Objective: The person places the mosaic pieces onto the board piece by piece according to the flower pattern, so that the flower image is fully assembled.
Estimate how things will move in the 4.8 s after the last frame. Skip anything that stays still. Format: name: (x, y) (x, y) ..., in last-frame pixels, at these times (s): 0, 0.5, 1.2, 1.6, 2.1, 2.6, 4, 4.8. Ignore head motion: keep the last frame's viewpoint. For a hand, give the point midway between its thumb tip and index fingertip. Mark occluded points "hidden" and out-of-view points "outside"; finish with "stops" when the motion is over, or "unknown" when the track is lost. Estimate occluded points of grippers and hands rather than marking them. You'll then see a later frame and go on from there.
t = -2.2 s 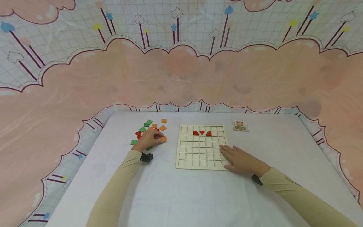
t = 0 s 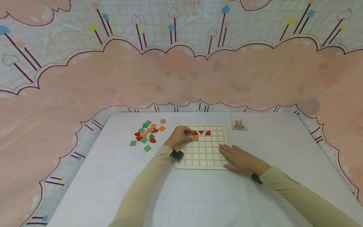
orange square tile: (162, 129) (162, 129) (162, 129) (166, 130) (167, 131) (179, 131) (201, 138) (202, 138)
left hand: (190, 136) (167, 123) (158, 129) (162, 131) (163, 131) (177, 131) (197, 138) (196, 137)

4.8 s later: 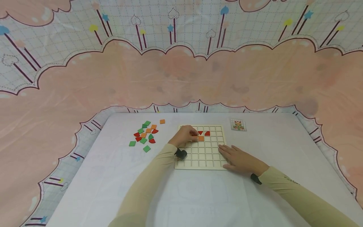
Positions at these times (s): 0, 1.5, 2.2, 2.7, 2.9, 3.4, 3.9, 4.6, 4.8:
orange square tile: (143, 135) (143, 135) (145, 134) (145, 135) (145, 135) (154, 131) (180, 130) (203, 135) (206, 136)
left hand: (195, 137) (141, 134) (141, 134) (141, 135) (141, 135) (150, 132) (176, 130) (200, 135) (203, 137)

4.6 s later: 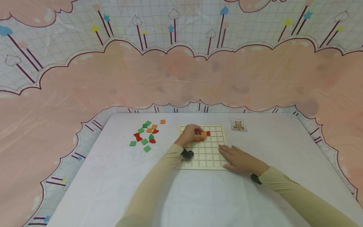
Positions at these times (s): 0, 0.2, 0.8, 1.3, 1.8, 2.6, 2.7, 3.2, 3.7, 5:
left hand: (200, 135) (203, 136) (203, 138) (203, 139) (195, 136) (151, 124) (149, 125) (147, 129) (146, 131) (152, 130)

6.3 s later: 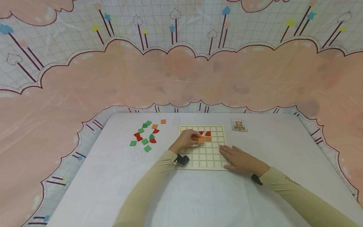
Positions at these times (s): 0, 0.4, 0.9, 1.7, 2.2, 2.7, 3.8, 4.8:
left hand: (197, 141) (199, 144) (198, 144) (198, 144) (179, 133) (153, 132) (146, 137) (148, 137)

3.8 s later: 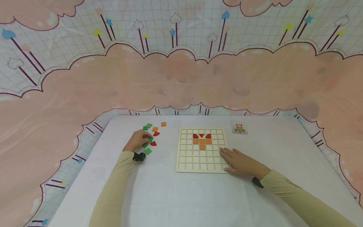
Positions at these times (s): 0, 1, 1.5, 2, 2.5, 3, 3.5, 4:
green quarter-circle tile: (150, 139) (152, 139) (152, 138) (168, 136) (186, 143) (195, 145) stops
left hand: (147, 139) (148, 140) (150, 139) (165, 137) (184, 144) (192, 146) stops

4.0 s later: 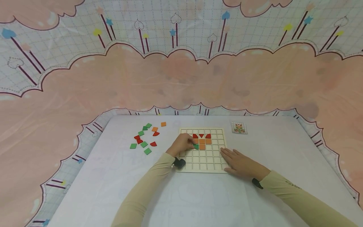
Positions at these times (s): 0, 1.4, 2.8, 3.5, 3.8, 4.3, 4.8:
green quarter-circle tile: (145, 128) (145, 128) (145, 127) (146, 130) (146, 132) (149, 133) (150, 134)
left hand: (192, 146) (140, 140) (141, 128) (143, 130) (143, 133) (145, 134) (146, 134)

